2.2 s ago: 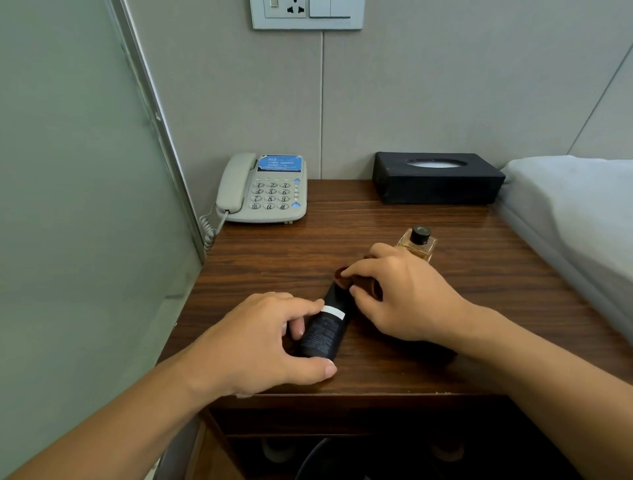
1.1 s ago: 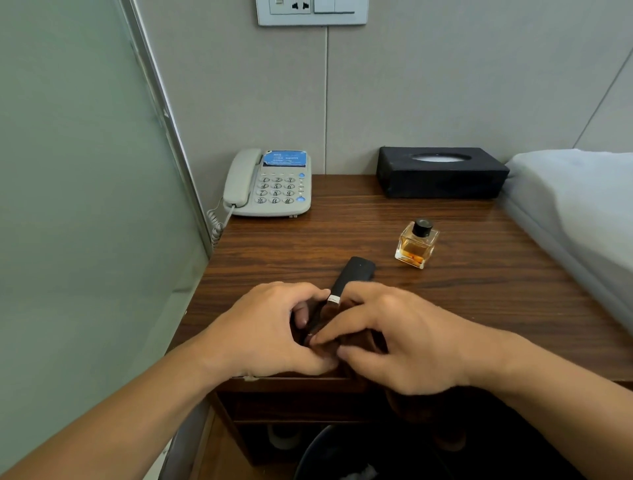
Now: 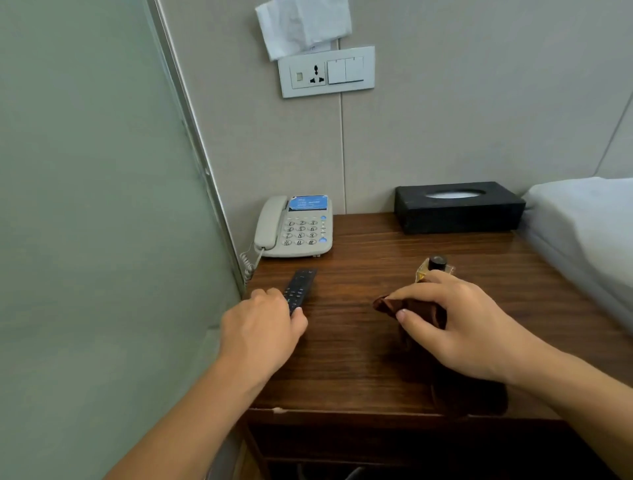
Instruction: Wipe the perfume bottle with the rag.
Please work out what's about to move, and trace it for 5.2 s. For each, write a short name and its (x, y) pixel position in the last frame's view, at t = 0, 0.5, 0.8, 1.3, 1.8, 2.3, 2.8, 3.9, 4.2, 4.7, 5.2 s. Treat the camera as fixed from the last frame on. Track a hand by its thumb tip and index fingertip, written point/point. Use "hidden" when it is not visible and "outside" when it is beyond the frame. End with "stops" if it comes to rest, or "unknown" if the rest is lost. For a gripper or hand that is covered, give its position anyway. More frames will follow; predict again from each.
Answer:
brown rag: (435, 341) (486, 324) (536, 300) (541, 311) (487, 334) (432, 324) (433, 327) (437, 327) (447, 339) (430, 330) (474, 344)
glass perfume bottle with black cap: (434, 271) (434, 271) (434, 271) (442, 279) (413, 315) (393, 316) (391, 313) (390, 316) (395, 322) (394, 329) (410, 323)
left hand: (297, 302)/(272, 305) (377, 290)/(355, 260) (450, 288)/(421, 245) (455, 289)/(442, 260) (415, 337)/(414, 298) (396, 328)/(398, 300) (393, 325)/(391, 302) (390, 330)/(394, 300) (376, 335)/(399, 297) (426, 357)/(396, 299) (408, 346)/(404, 289)
right hand: (399, 314)/(381, 297) (436, 271)/(424, 260) (504, 240)/(491, 236) (503, 249)/(494, 251) (448, 275)/(441, 262) (414, 322)/(398, 301) (409, 304)/(396, 291) (417, 330)/(402, 318) (418, 313)/(403, 289) (411, 322)/(399, 301) (437, 294)/(426, 274)

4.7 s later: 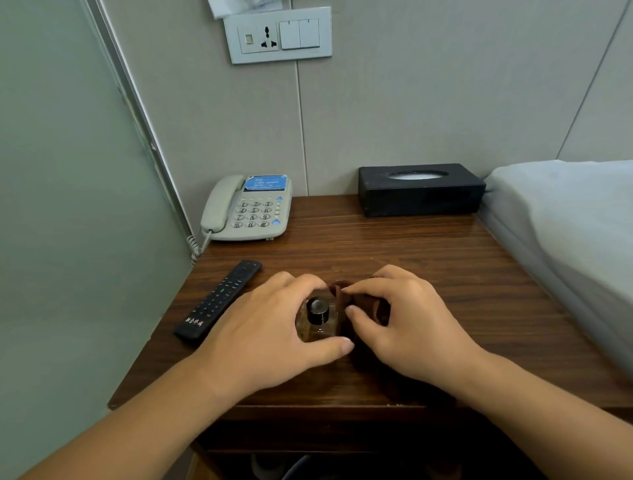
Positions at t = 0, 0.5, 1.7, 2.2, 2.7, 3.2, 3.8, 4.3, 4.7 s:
brown rag: (368, 317) (410, 331) (387, 326) (387, 325) (396, 325) (389, 325) (400, 329) (402, 320) (390, 323)
glass perfume bottle with black cap: (318, 317) (340, 310) (334, 311) (335, 308) (336, 310) (334, 310) (335, 309) (334, 307) (341, 304)
left hand: (356, 346)/(334, 284) (344, 334)/(344, 273) (342, 323)/(348, 281) (337, 325)/(345, 282) (338, 323)/(343, 278) (336, 324)/(342, 281) (338, 324)/(343, 279) (333, 322)/(338, 274) (332, 322)/(349, 269)
right hand: (348, 309)/(339, 286) (376, 278)/(367, 257) (352, 306)/(339, 277) (355, 304)/(341, 296) (361, 309)/(345, 303) (357, 308)/(340, 289) (366, 310)/(351, 298) (367, 310)/(355, 306) (359, 287)/(352, 266)

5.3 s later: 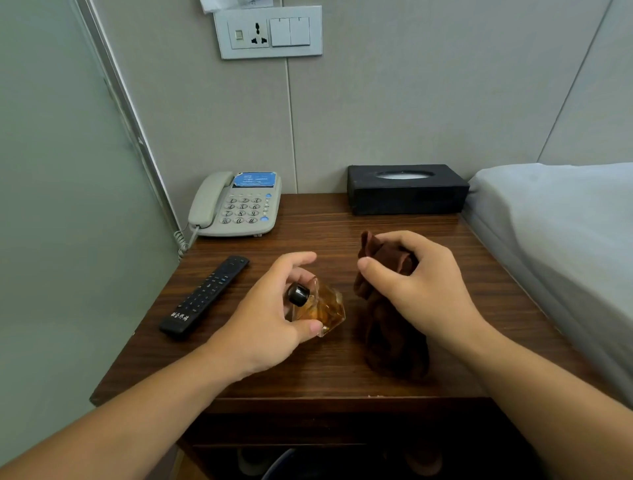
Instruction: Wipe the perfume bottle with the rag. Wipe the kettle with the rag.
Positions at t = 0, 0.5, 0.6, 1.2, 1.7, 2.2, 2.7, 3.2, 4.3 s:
brown rag: (391, 315) (338, 294) (333, 300) (366, 312) (376, 307) (410, 312) (445, 252) (461, 241) outside
glass perfume bottle with black cap: (318, 306) (309, 304) (304, 306) (313, 305) (321, 305) (336, 286) (366, 244) (385, 213) (392, 214)
left hand: (321, 329)/(324, 258) (327, 323)/(328, 283) (326, 325)/(325, 284) (317, 327)/(322, 280) (323, 331)/(322, 277) (339, 306)/(329, 254) (375, 251)/(375, 222) (387, 219)/(384, 190) outside
right hand: (362, 261)/(370, 238) (326, 318)/(314, 269) (322, 320)/(309, 282) (345, 326)/(330, 305) (353, 319)/(336, 296) (385, 311)/(368, 293) (428, 258)/(416, 253) (437, 229)/(432, 226) outside

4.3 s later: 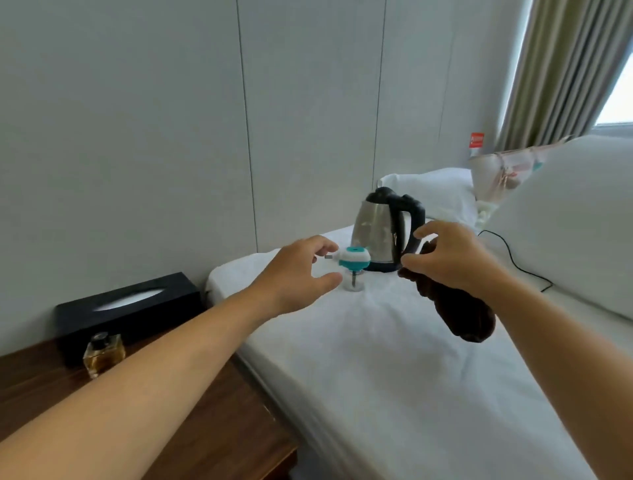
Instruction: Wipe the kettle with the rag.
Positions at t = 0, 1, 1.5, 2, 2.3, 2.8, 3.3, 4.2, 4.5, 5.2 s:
brown rag: (455, 302) (434, 276) (450, 231) (223, 382) outside (143, 451) (111, 427) outside (4, 442) outside
steel kettle with black handle: (381, 231) (385, 229) (349, 171) (122, 283) (63, 394) (64, 411) (60, 411) (63, 407) (54, 409) (58, 404)
left hand: (342, 273)/(337, 243) (384, 222)/(371, 192) (352, 156)/(335, 108) outside outside outside outside outside outside outside
right hand: (405, 261)/(414, 240) (418, 232)/(420, 232) (420, 162)/(418, 165) (155, 294)/(156, 299) (66, 422)/(68, 418) (84, 396)/(60, 396) (106, 328)/(109, 352) outside outside outside

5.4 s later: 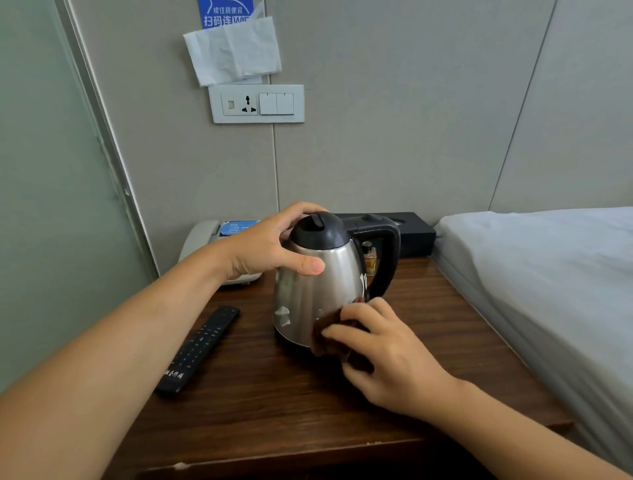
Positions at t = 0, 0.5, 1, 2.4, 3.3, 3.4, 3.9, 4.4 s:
brown rag: (338, 336) (372, 309) (372, 306) (370, 320) (371, 317) (371, 317) (372, 324) (371, 330)
left hand: (319, 266)/(328, 219) (323, 266)/(329, 220) (355, 273)/(345, 225) stops
right hand: (341, 360)/(324, 330) (365, 310)/(353, 285) (365, 295)/(360, 268) (363, 312)/(354, 287) (366, 298)/(357, 282) (367, 304)/(357, 291) (369, 302)/(361, 297) (366, 302)/(360, 280)

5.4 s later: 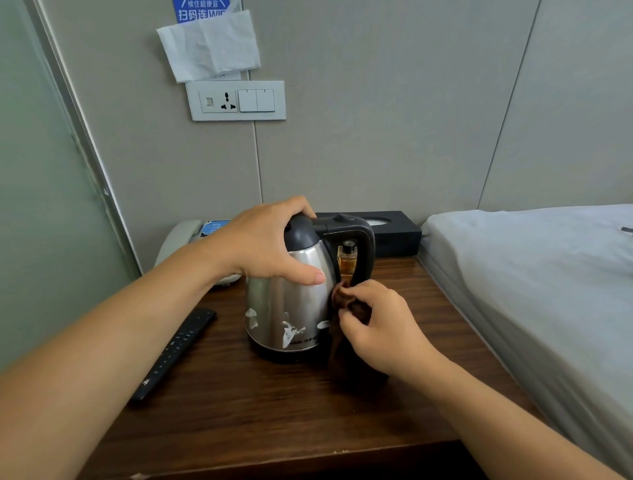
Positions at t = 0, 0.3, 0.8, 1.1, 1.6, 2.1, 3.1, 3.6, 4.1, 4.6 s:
brown rag: (351, 332) (341, 306) (351, 315) (340, 289) (340, 330) (349, 338) (339, 320) (338, 319) (321, 336) (340, 297)
steel kettle with black handle: (294, 288) (292, 286) (291, 286) (287, 283) (288, 282) (287, 281) (287, 282) stops
left hand: (324, 278)/(318, 225) (324, 278)/(319, 225) (306, 291)/(316, 223) (314, 279)/(309, 218) (314, 278)/(306, 219) (315, 278)/(304, 218) (315, 278)/(303, 219) (310, 278)/(298, 219) (310, 276)/(295, 219) (325, 264)/(296, 220)
right hand: (342, 310)/(334, 302) (333, 293)/(325, 265) (341, 295)/(334, 271) (327, 293)/(336, 254) (335, 351)/(340, 338) (339, 344)/(331, 312) (329, 328)/(333, 286) (336, 307)/(334, 292) (318, 334)/(315, 320) (334, 284)/(338, 254)

